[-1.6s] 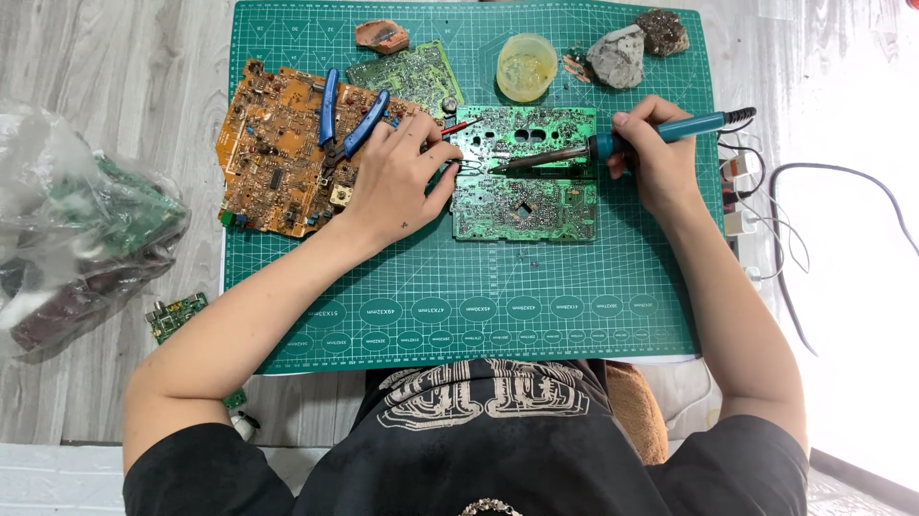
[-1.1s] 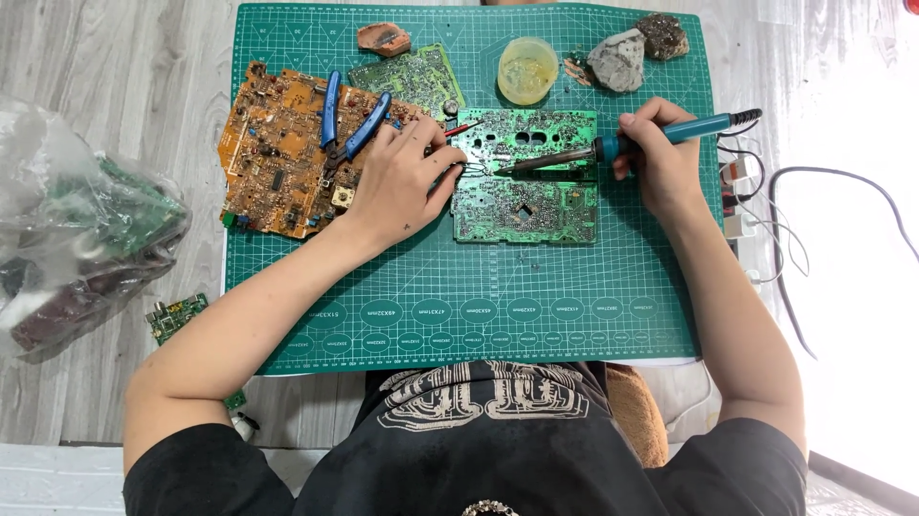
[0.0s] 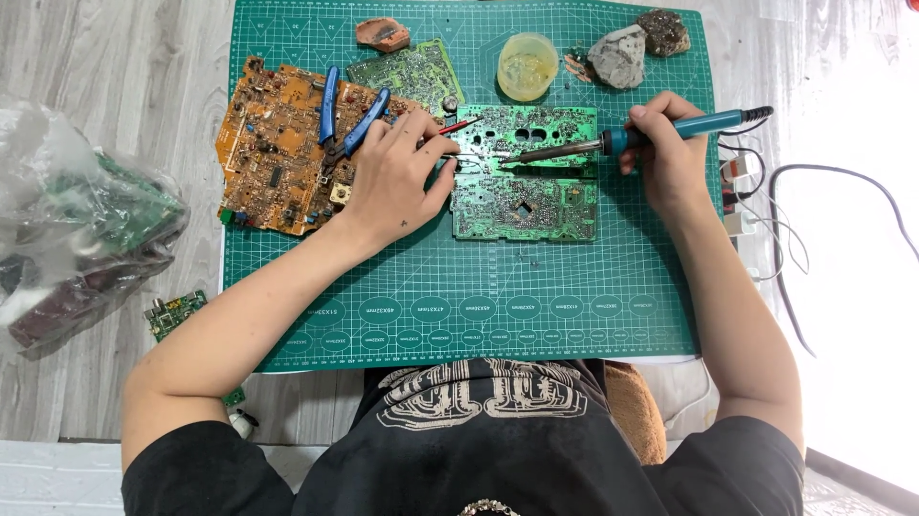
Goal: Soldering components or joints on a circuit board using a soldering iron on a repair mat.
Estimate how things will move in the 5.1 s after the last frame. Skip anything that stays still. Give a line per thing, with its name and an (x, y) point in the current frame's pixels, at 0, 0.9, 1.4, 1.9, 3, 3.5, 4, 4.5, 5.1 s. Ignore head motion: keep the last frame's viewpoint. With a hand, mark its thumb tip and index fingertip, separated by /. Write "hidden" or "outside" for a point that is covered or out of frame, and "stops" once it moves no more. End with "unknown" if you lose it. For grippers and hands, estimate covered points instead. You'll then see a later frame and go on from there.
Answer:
curved metal tweezers: (461, 156) (471, 159) (529, 42) (544, 45) (543, 52) (543, 54) (546, 54) (552, 53) hidden
left hand: (453, 157)/(452, 151) (458, 163)/(464, 153) (518, 36)/(515, 35) (531, 34)/(533, 38) (535, 37)/(531, 41) (532, 37)/(530, 43) (534, 37)/(530, 44) (548, 36)/(536, 31) (542, 58)/(539, 50)

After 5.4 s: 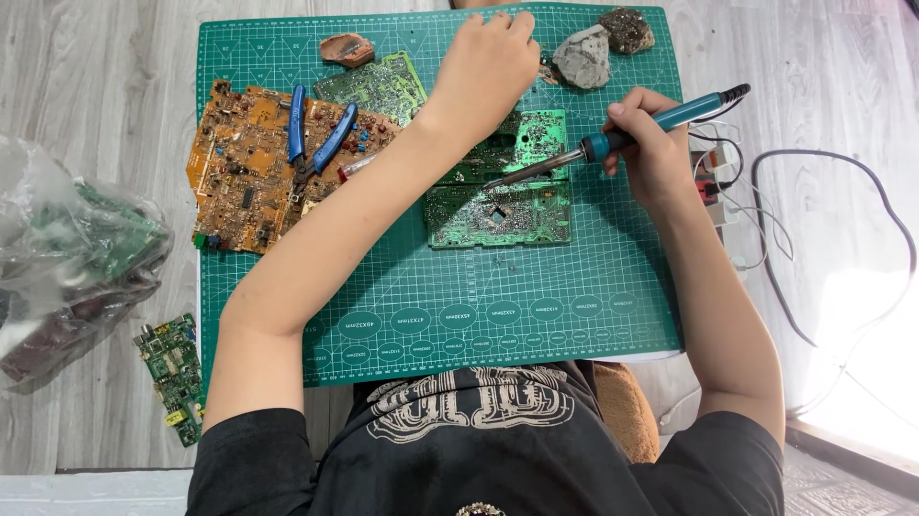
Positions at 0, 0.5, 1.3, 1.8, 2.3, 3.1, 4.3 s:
left hand: (499, 54)/(505, 56) (496, 60)/(501, 64) (501, 61)/(505, 62) (507, 68)/(503, 70) (500, 76)/(496, 71) (481, 56)/(474, 61) (486, 60)/(478, 65)

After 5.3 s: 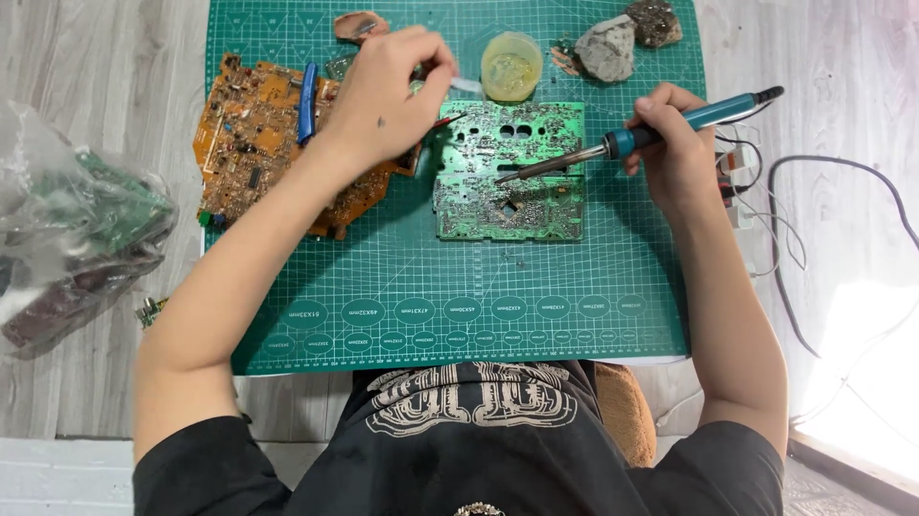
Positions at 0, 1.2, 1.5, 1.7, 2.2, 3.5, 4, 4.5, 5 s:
teal soldering iron: (623, 143) (601, 140) (600, 139) (597, 140) (590, 138) stops
curved metal tweezers: (452, 82) (445, 155) stops
left hand: (442, 68)/(446, 81) (432, 152)/(440, 146) (431, 152)/(439, 147) (432, 152)/(440, 146) (429, 150)/(437, 142) (429, 149)/(439, 132) stops
right hand: (646, 104)/(646, 121) (628, 96)/(626, 124) (627, 96)/(625, 123) (622, 99)/(621, 125) (616, 96)/(616, 124) (615, 97)/(614, 126) stops

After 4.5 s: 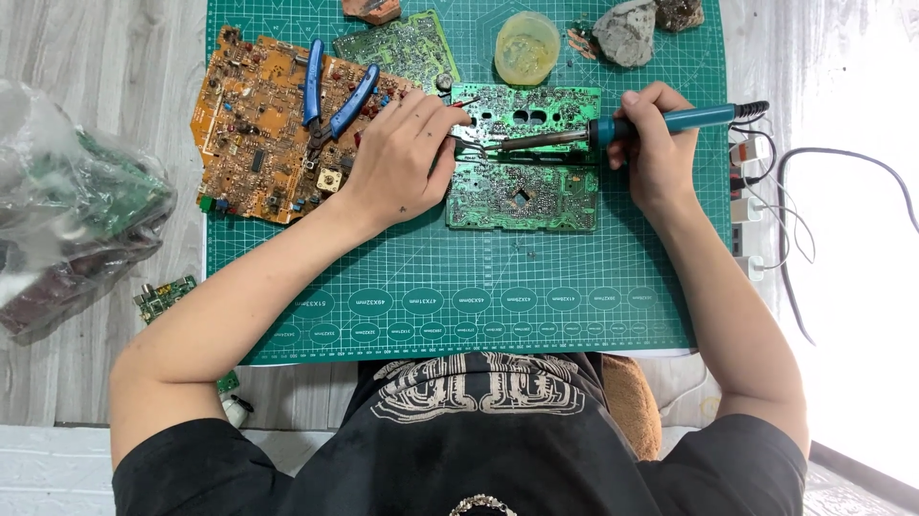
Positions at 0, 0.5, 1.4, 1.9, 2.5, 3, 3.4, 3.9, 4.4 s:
left hand: (450, 137)/(462, 121) (451, 138)/(462, 122) (448, 135)/(457, 118) (448, 132)/(459, 114) (451, 138)/(474, 108) (445, 132)/(466, 99) (443, 133)/(463, 102) (446, 140)/(455, 132) (447, 138)/(455, 131)

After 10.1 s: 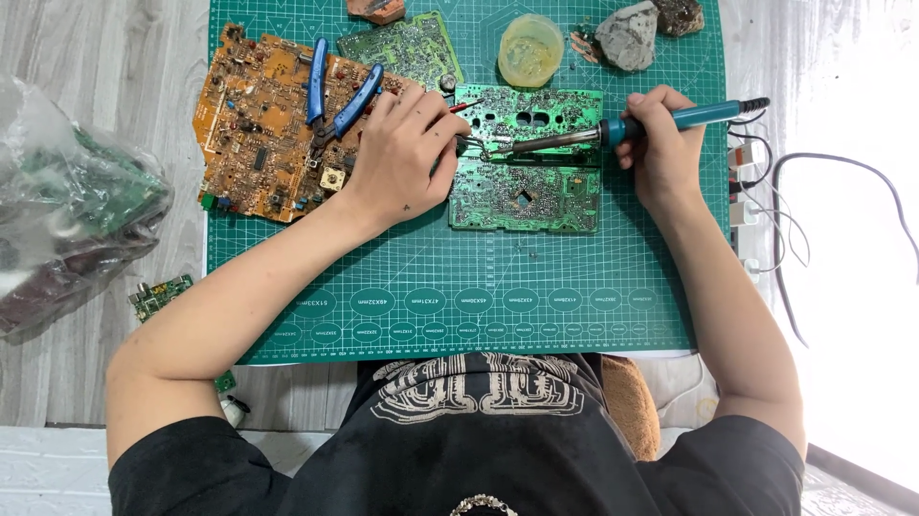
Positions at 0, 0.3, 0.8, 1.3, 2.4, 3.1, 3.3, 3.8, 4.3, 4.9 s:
left hand: (453, 136)/(461, 131) (452, 137)/(460, 130) (451, 137)/(460, 129) (449, 131)/(458, 126) (457, 147)/(447, 139) stops

